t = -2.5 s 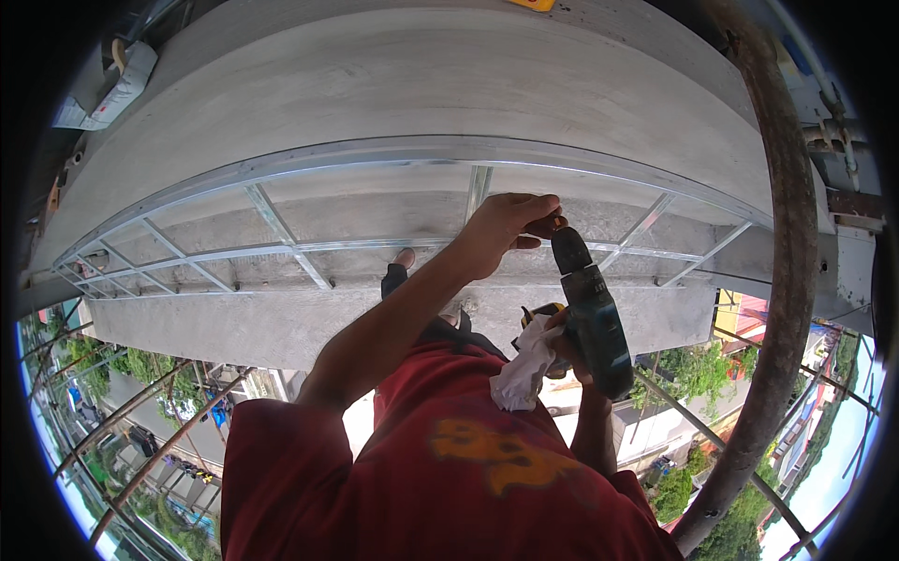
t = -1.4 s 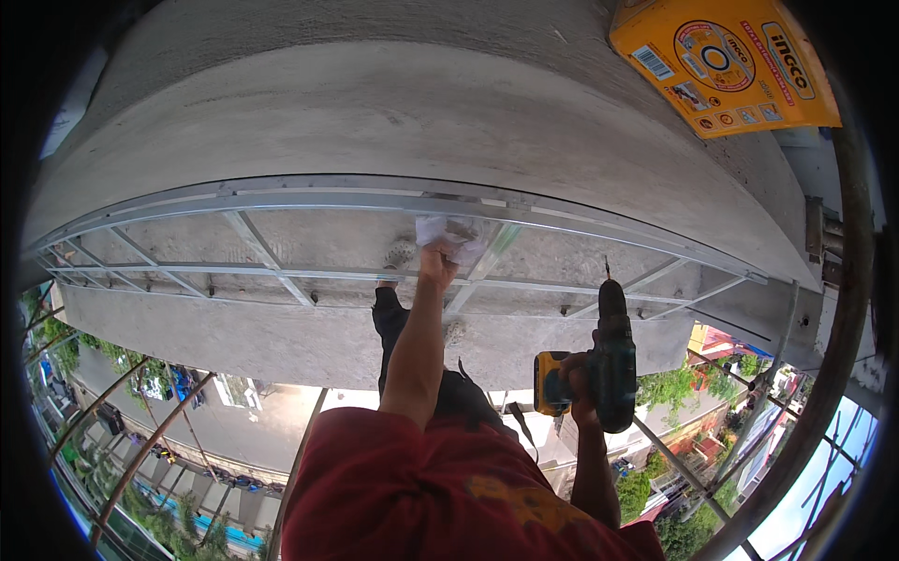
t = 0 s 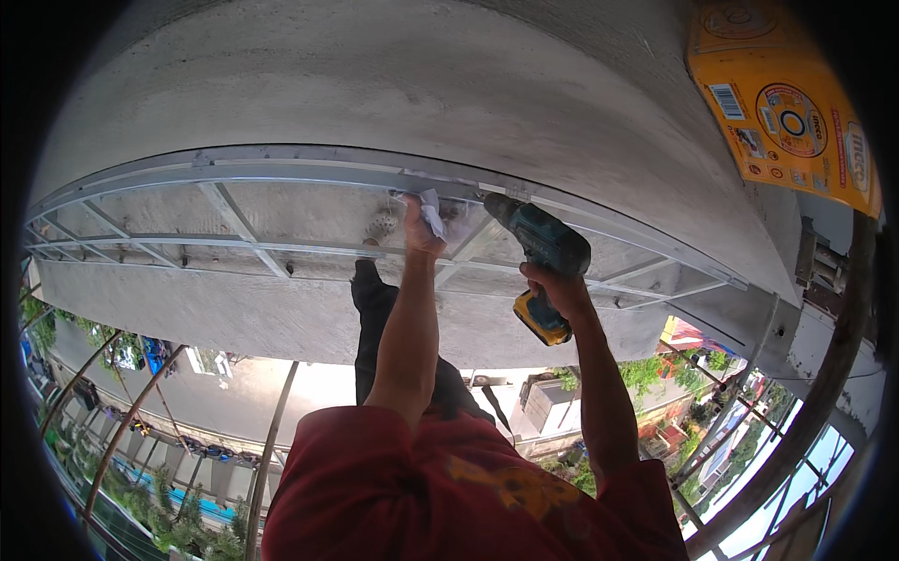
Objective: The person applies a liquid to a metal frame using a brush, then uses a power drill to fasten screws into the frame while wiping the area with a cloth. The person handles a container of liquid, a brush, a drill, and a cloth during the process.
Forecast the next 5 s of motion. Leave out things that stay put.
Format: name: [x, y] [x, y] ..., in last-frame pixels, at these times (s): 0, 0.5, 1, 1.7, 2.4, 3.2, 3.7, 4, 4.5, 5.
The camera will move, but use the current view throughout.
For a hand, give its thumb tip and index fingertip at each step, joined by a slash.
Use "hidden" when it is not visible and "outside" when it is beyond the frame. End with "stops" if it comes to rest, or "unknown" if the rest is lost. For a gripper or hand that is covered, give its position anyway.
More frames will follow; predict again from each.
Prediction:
teal cordless drill with yellow battery: [545, 255] [554, 226] [554, 220] [561, 230] [566, 244] [570, 219] [566, 225] [564, 222] [561, 224] [552, 232]
white cloth: [431, 212] [432, 203] [431, 201] [445, 198] [441, 203] [453, 207] [453, 207] [445, 207] stops
left hand: [397, 196]/[426, 177] [400, 174]/[417, 155] [398, 185]/[410, 161] [407, 183]/[417, 160] [401, 182]/[416, 157] [416, 182]/[435, 158] [419, 180]/[435, 163] [413, 174]/[431, 162] [413, 171]/[436, 173] [408, 173]/[431, 165]
right hand: [524, 269]/[531, 272] [536, 250]/[538, 246] [546, 251]/[545, 246] [557, 261]/[549, 250] [554, 274]/[554, 271] [569, 249]/[562, 237] [565, 256]/[567, 242] [567, 249]/[570, 234] [565, 249]/[566, 234] [560, 251]/[559, 232]

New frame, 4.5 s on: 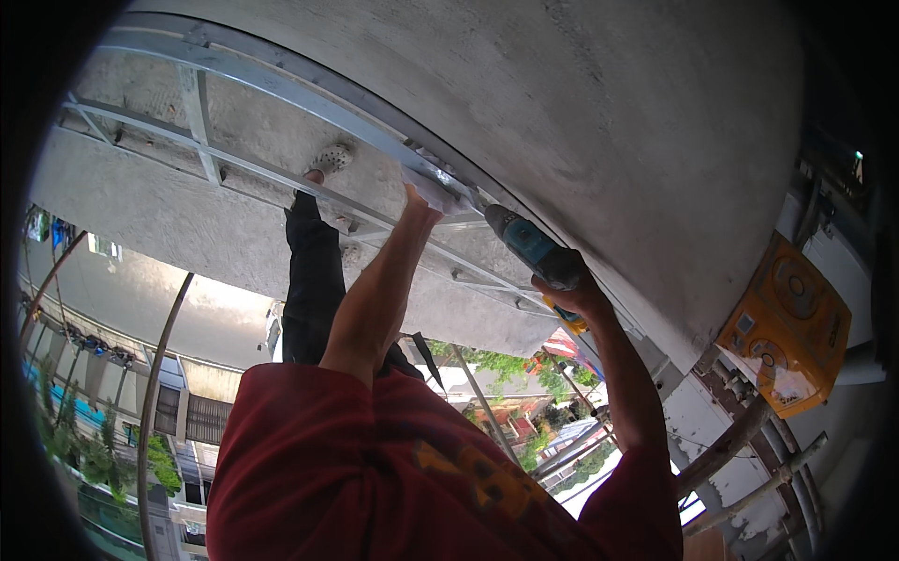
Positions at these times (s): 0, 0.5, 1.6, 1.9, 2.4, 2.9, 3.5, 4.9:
teal cordless drill with yellow battery: [538, 255] [526, 258] [549, 245] [540, 249] [551, 241] [553, 249] [553, 249] [546, 238]
white cloth: [431, 191] [431, 194] [434, 191] [431, 188] [429, 195] [440, 185] [439, 184] [451, 173]
left hand: [418, 140]/[442, 154] [413, 140]/[442, 145] [420, 144]/[443, 137] [416, 144]/[440, 134] [409, 168]/[438, 152] [445, 186]/[448, 173] [450, 202]/[456, 185] [467, 191]/[465, 167]
right hand: [532, 279]/[538, 265] [526, 278]/[531, 260] [524, 257]/[535, 248] [528, 263]/[529, 244] [537, 267]/[524, 245] [537, 275]/[527, 255] [535, 274]/[526, 255] [532, 267]/[525, 255]

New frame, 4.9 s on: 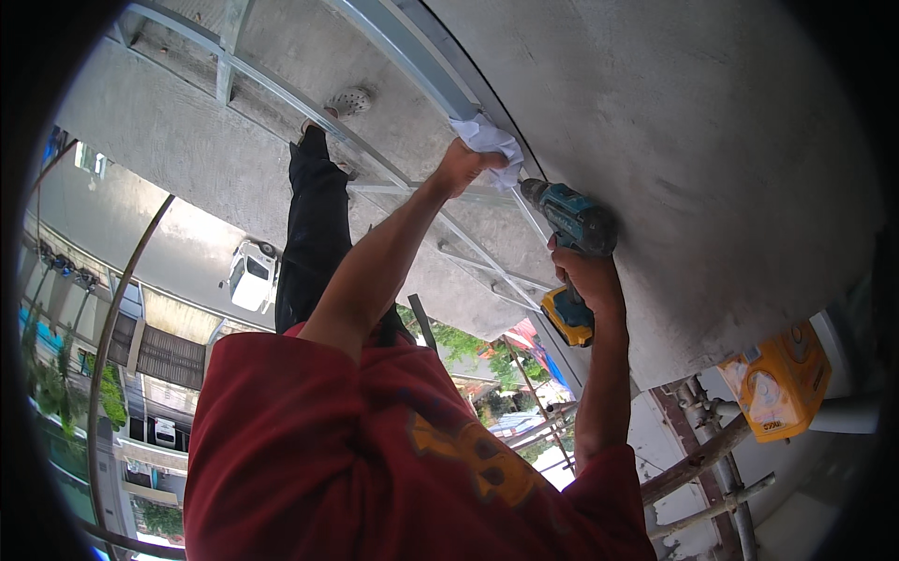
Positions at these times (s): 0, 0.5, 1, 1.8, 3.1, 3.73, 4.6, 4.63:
teal cordless drill with yellow battery: [575, 231] [574, 233] [575, 218] [583, 189] [585, 233] stops
white cloth: [492, 143] [495, 143] [492, 145] [502, 125] [497, 136] stops
left hand: [504, 165]/[507, 142] [508, 165]/[511, 143] [503, 167]/[507, 147] [513, 145]/[515, 142] [513, 157]/[518, 143] stops
right hand: [556, 256]/[550, 243] [557, 257]/[551, 238] [556, 241]/[555, 238] [565, 224]/[574, 216] [561, 249]/[565, 240] [563, 247]/[570, 241] [573, 244]/[572, 230] [572, 244]/[572, 230]

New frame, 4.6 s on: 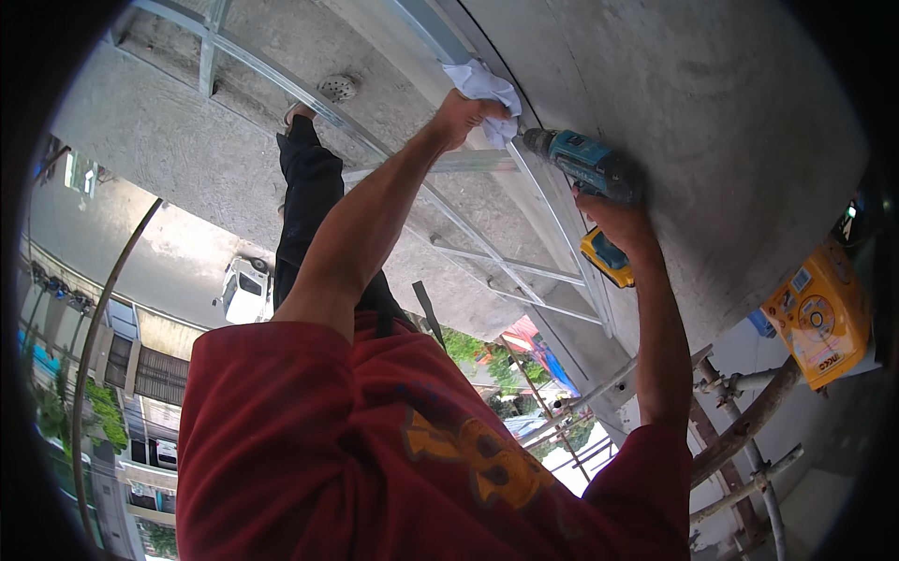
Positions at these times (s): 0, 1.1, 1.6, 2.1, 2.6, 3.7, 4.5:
white cloth: [489, 94] [477, 99] [472, 103] [444, 124] [458, 125] [485, 128] [482, 132]
left hand: [504, 116]/[508, 97] [479, 114]/[485, 101] [454, 111]/[456, 94] [427, 126]/[435, 113] [446, 120]/[455, 106] [476, 135]/[488, 120] [472, 140]/[484, 127]
right hand: [580, 199]/[578, 185] [576, 194]/[580, 187] [582, 188]/[585, 181] [578, 184]/[579, 181] [573, 181]/[577, 181] [579, 191]/[577, 185] [570, 196]/[571, 192]

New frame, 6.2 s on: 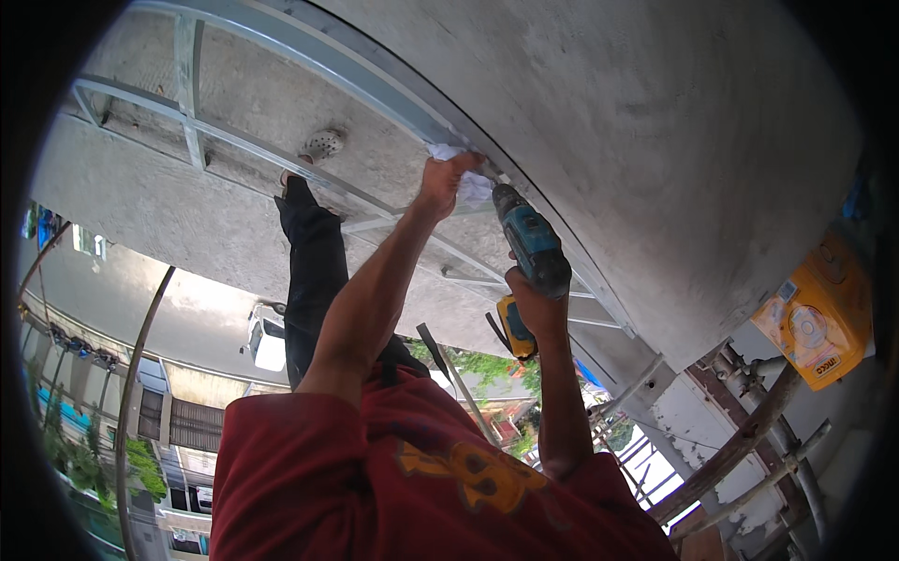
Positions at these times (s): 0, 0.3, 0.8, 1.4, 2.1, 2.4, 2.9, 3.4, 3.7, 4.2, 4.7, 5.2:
teal cordless drill with yellow battery: [530, 252] [531, 254] [529, 252] [508, 245] [507, 245] [506, 245] [526, 252] [528, 204] [544, 196] [556, 164] [557, 170] [561, 176]
white cloth: [465, 174] [457, 173] [468, 179] [460, 182] [461, 181] [464, 181] [467, 182] [470, 184] [472, 183] [446, 168] [450, 172] [458, 185]
left hand: [479, 155]/[480, 149] [477, 163]/[481, 154] [479, 153]/[481, 145] [466, 157]/[470, 150] [467, 160]/[470, 146] [468, 165]/[473, 148] [458, 165]/[462, 144] [477, 165]/[477, 152] [477, 166]/[478, 156] [450, 151]/[461, 139] [453, 146]/[467, 135] [459, 156]/[476, 155]
right hand: [516, 270]/[539, 225] [514, 272]/[524, 248] [506, 263]/[527, 257] [496, 265]/[517, 245] [497, 263]/[517, 237] [497, 264]/[516, 239] [501, 247]/[517, 221] [530, 231]/[540, 226] [535, 225]/[547, 214] [533, 198]/[548, 180] [547, 208]/[550, 199] [553, 211]/[556, 203]

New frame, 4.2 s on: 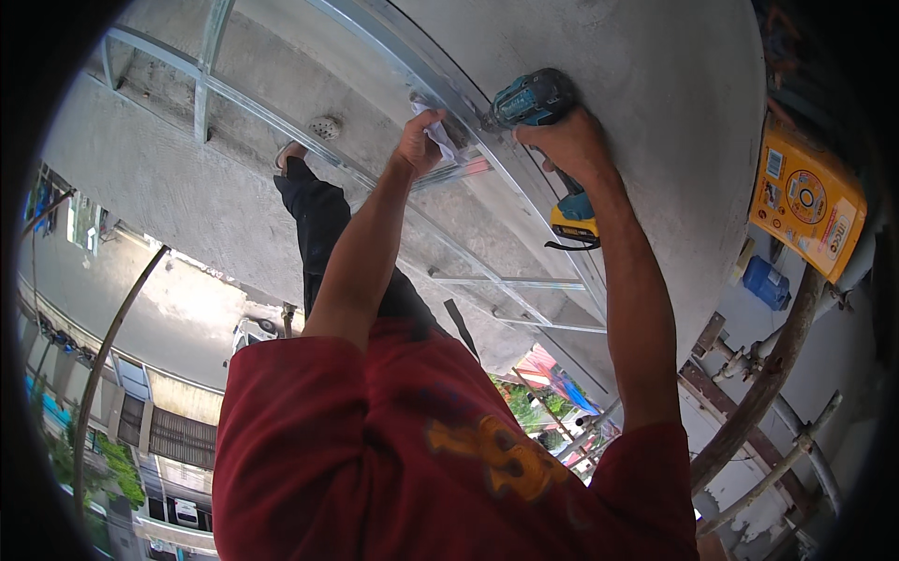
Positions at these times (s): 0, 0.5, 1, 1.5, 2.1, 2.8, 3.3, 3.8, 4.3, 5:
teal cordless drill with yellow battery: [539, 109] [541, 113] [545, 120] [546, 132] [527, 178] [554, 209] [542, 223] [551, 251] [579, 246] [584, 247]
white cloth: [437, 129] [441, 133] [448, 150] [446, 147] [433, 155] [406, 124] [409, 108] [462, 154] [523, 163] [543, 162]
left hand: [442, 110]/[452, 106] [445, 106]/[458, 103] [450, 119]/[466, 124] [450, 119]/[463, 126] [437, 134]/[421, 123] [468, 136]/[465, 131] [461, 134]/[457, 132] [481, 116]/[487, 117] [530, 84]/[534, 82] [557, 80]/[558, 87]
right hand: [519, 138]/[533, 127] [533, 148]/[535, 142] [539, 152]/[541, 147] [540, 161]/[542, 160] [522, 194]/[526, 190] [533, 218]/[538, 207] [527, 230]/[533, 219] [526, 263]/[540, 249] [550, 257]/[554, 253] [543, 258]/[548, 254]

